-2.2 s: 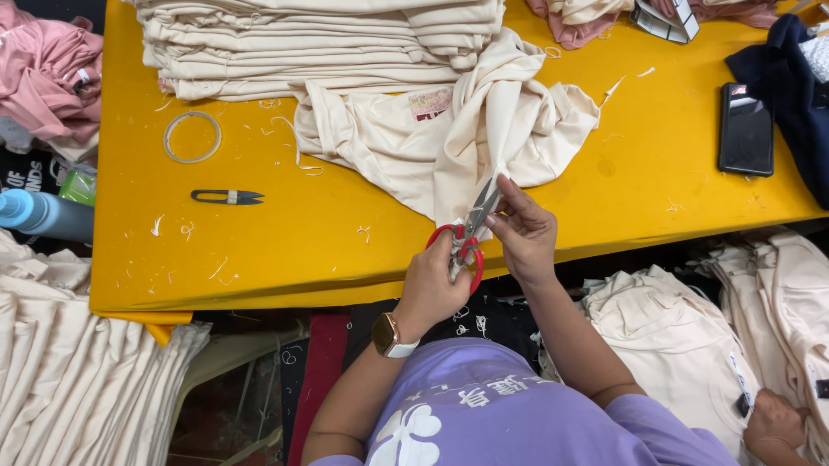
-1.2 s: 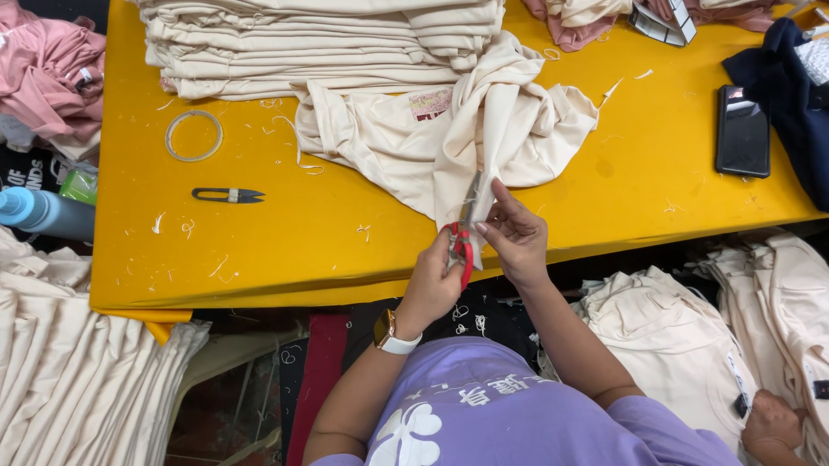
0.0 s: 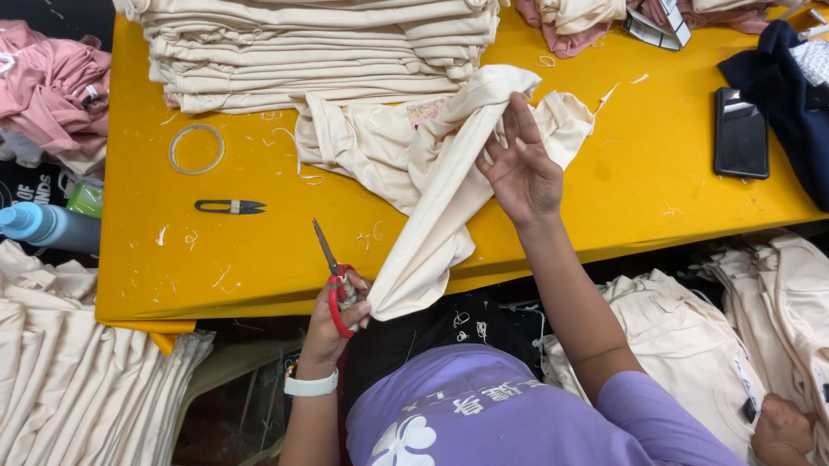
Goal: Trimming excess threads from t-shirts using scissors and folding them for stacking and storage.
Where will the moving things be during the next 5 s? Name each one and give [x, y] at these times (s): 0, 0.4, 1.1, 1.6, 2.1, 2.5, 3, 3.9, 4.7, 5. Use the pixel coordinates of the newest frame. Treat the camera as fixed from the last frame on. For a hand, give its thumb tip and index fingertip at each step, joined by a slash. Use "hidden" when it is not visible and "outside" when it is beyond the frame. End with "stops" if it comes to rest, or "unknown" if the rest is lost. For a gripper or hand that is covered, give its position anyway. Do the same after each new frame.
red-handled scissors: [337, 278] [327, 280] [327, 281] [388, 304] [372, 246] [415, 245] [431, 248] [448, 244] [454, 248] [460, 240]
left hand: [369, 306]/[363, 288] [360, 306]/[352, 290] [360, 305]/[350, 288] [397, 325]/[394, 302] [398, 262]/[380, 239] [424, 269]/[414, 245] [428, 273]/[425, 252] [437, 280]/[442, 257] [451, 277]/[447, 259] [455, 274]/[455, 251]
right hand: [515, 149]/[516, 97] [498, 127]/[503, 103] [423, 171]/[427, 163] [419, 192]/[417, 153] [438, 208]/[436, 172] [453, 216]/[467, 170] [459, 219]/[479, 169] [478, 215]/[490, 182] [486, 212]/[494, 182] [484, 215]/[497, 175]

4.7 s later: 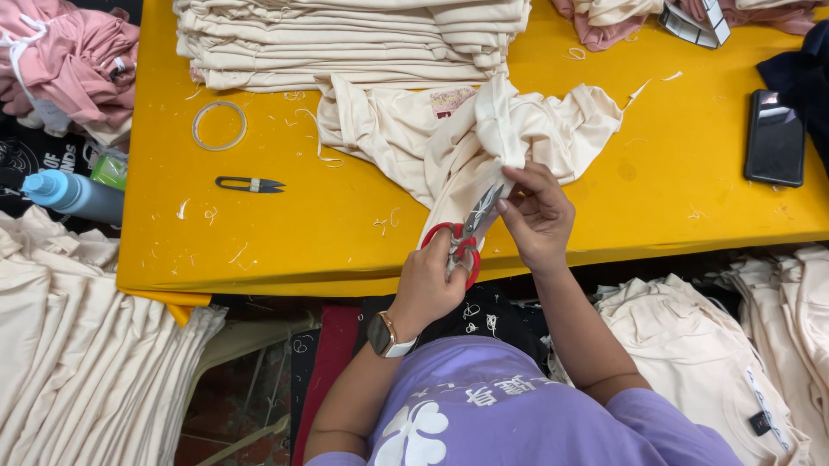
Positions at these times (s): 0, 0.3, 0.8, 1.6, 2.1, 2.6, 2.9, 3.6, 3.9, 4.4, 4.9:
red-handled scissors: [466, 236] [474, 228] [478, 227] [479, 224] [480, 199] [494, 192] [368, 150] [372, 155] [380, 172] stops
cream FUBU t-shirt: [464, 149] [464, 148] [464, 148] [464, 150] [467, 147] [463, 158] [463, 158] [463, 158] [463, 156] [493, 184] [487, 177]
left hand: [461, 265]/[459, 246] [466, 262]/[467, 238] [474, 256]/[471, 235] [472, 257]/[475, 240] [496, 228]/[485, 203] [450, 235]/[433, 212] [314, 194]/[291, 186] [301, 194]/[290, 181] [417, 249]/[396, 238] [378, 299]/[372, 256] [414, 286]/[412, 261]
right hand: [501, 201]/[512, 170] [499, 204]/[515, 163] [498, 202]/[518, 158] [507, 198]/[528, 157] [503, 204]/[541, 141] [603, 149]/[628, 119] [742, 137]/[822, 136] [605, 166]/[600, 165] [509, 159]/[518, 137] [717, 211]/[716, 196] [698, 204]/[695, 199]

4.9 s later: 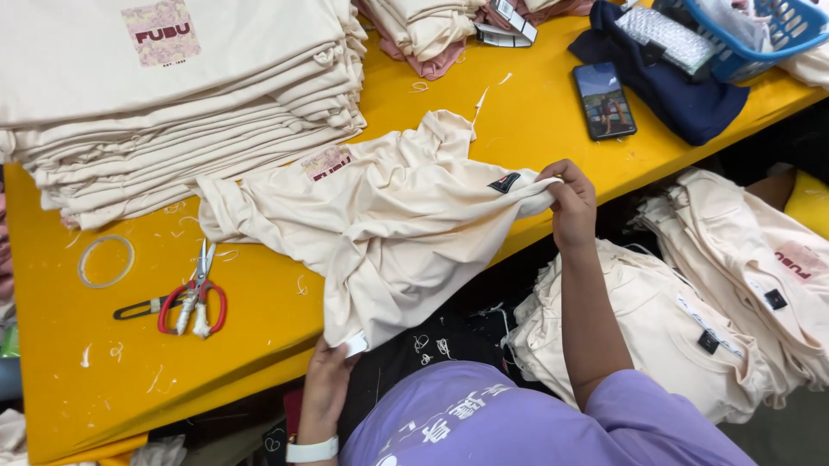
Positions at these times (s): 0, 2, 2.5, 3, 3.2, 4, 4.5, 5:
cream FUBU t-shirt: [382, 220] hidden outside [283, 116] [299, 120] [324, 144] [384, 245] [379, 238]

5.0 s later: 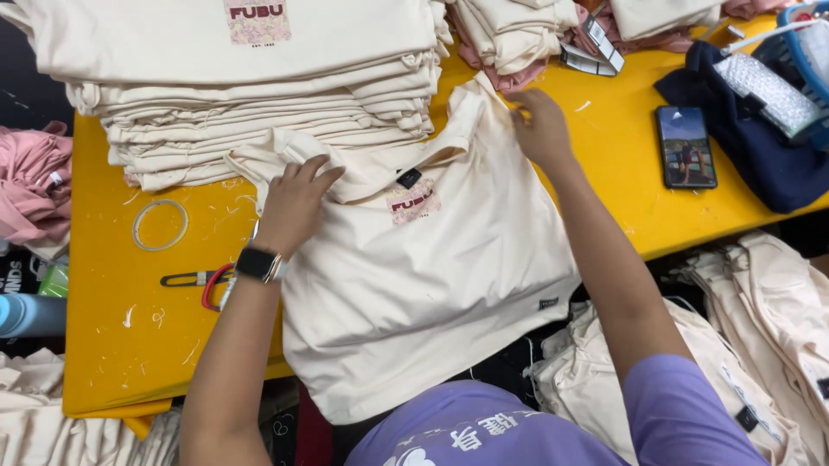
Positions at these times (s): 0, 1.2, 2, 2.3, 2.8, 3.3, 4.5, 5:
cream FUBU t-shirt: [427, 252] [426, 224] [433, 243] [432, 266] [420, 261] [405, 255] [406, 213] [434, 184]
left hand: [317, 203]/[336, 181] [275, 76]/[275, 72] [332, 394]/[320, 365] [293, 385]/[288, 369] unknown
right hand: [513, 116]/[504, 99] [585, 63]/[586, 53] [563, 306]/[563, 285] [619, 279]/[631, 259] unknown

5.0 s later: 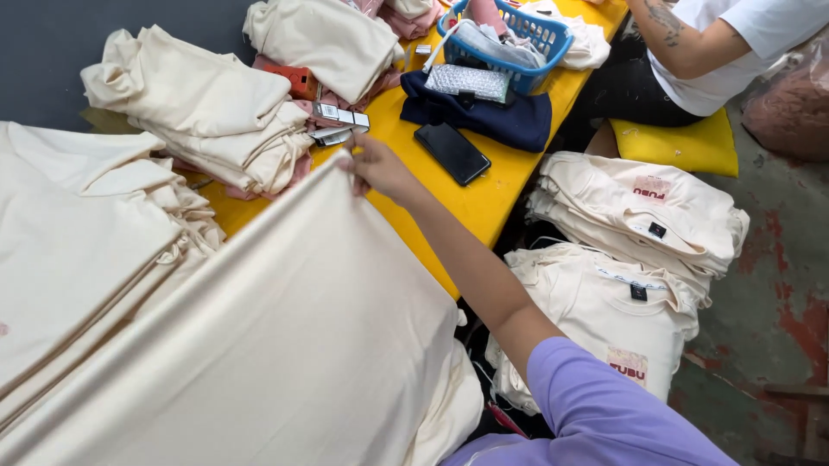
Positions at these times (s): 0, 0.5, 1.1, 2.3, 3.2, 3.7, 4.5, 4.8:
red-handled scissors: outside outside outside outside outside [308, 346] [318, 327] [265, 340]
cream FUBU t-shirt: [278, 356] [175, 275] [214, 290] [218, 289] [192, 319] [174, 335] [181, 344] [174, 334]
right hand: [338, 166]/[340, 157] [205, 56]/[202, 32] [378, 229]/[387, 220] [357, 204]/[362, 197] [344, 292]/[328, 235] [345, 291]/[340, 264] [334, 300]/[332, 268] [351, 245]/[352, 212]

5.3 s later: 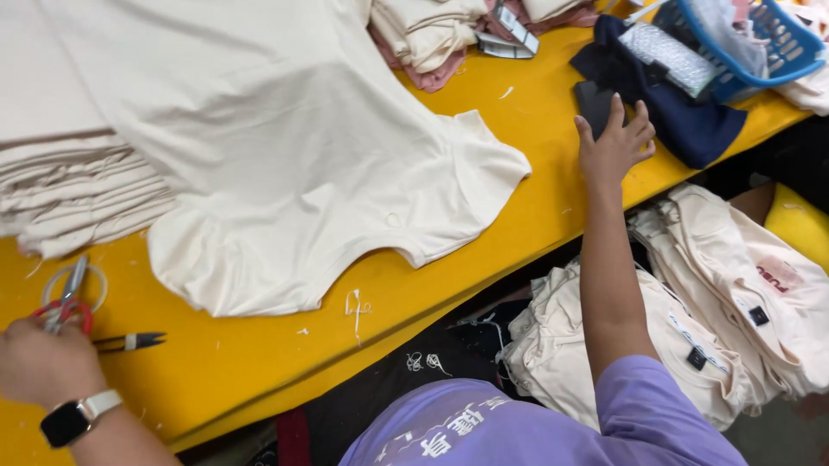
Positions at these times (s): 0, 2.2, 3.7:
red-handled scissors: [64, 306] [94, 333] [94, 333]
right hand: [576, 117]/[610, 100] outside [602, 164]/[639, 137]

